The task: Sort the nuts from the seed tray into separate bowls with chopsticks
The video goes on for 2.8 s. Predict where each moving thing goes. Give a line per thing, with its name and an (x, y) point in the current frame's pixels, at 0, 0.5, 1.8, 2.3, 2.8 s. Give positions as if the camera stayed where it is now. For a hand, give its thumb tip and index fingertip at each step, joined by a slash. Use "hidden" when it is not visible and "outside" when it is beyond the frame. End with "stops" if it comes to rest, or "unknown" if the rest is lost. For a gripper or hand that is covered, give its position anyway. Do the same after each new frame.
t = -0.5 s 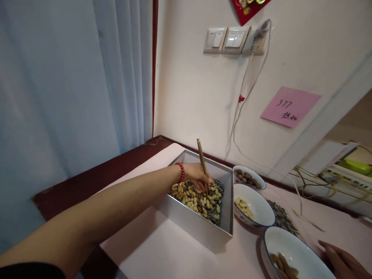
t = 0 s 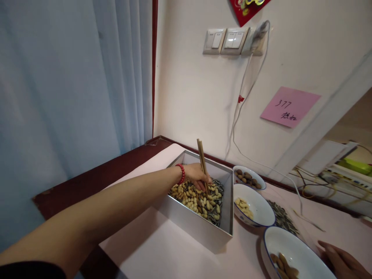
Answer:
pair of wooden chopsticks: (203, 166) (206, 148) (207, 160) (206, 159) (203, 146)
pale peeled peanut: hidden hidden hidden (213, 187) (225, 171)
left hand: (213, 185)/(211, 184) (222, 160)/(223, 163) (216, 177)/(214, 177) (214, 174)/(214, 176) (218, 155)/(219, 159)

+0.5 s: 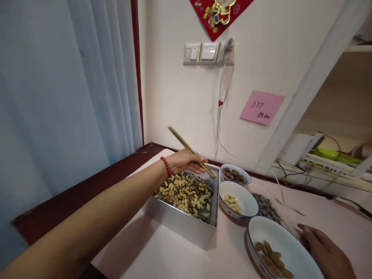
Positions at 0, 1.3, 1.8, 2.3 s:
pair of wooden chopsticks: (191, 151) (195, 162) (194, 161) (190, 150)
pale peeled peanut: hidden hidden (202, 187) (211, 171)
left hand: (206, 161)/(208, 163) (204, 177)/(203, 178) (203, 175)/(203, 177) (204, 157)/(205, 160)

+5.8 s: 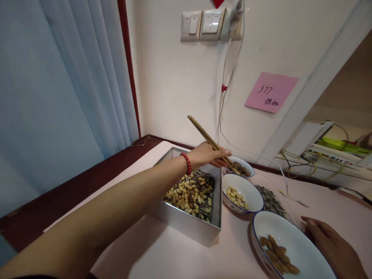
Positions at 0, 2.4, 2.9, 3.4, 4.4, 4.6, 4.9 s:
pair of wooden chopsticks: (214, 145) (204, 159) (203, 158) (192, 140) (200, 151) (201, 153) (201, 155)
left hand: (230, 153)/(231, 157) (212, 173)/(212, 175) (210, 171)/(210, 174) (208, 150)/(209, 153) (212, 169)/(209, 169) (210, 173)/(207, 172) (209, 172)/(208, 173)

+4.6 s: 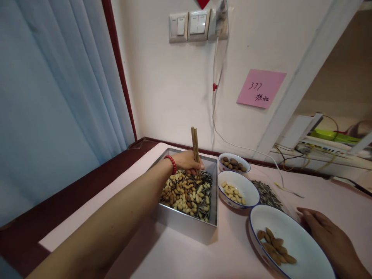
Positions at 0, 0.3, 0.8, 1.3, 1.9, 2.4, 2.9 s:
pair of wooden chopsticks: (196, 153) (197, 154) (199, 157) (200, 158) (199, 157) (199, 155) (189, 139)
left hand: (206, 172)/(204, 171) (206, 171)/(205, 172) (205, 172)/(205, 174) (208, 174)/(205, 175) (207, 170)/(204, 173) (207, 168)/(205, 171) (204, 149)/(205, 154)

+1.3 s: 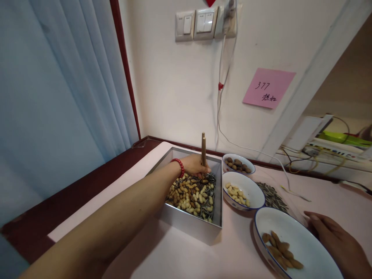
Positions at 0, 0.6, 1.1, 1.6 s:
pair of wooden chopsticks: (204, 157) (203, 157) (203, 154) (193, 138)
left hand: (212, 174)/(209, 175) (210, 170)/(208, 173) (211, 168)/(209, 170) (209, 149)/(209, 154)

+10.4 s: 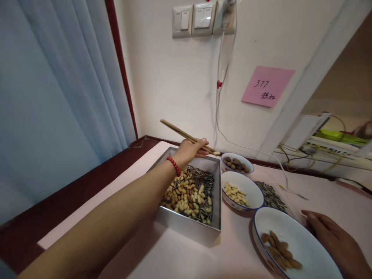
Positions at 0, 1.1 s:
pair of wooden chopsticks: (188, 137) (204, 160)
left hand: (207, 141)/(211, 146) (213, 178)/(210, 180)

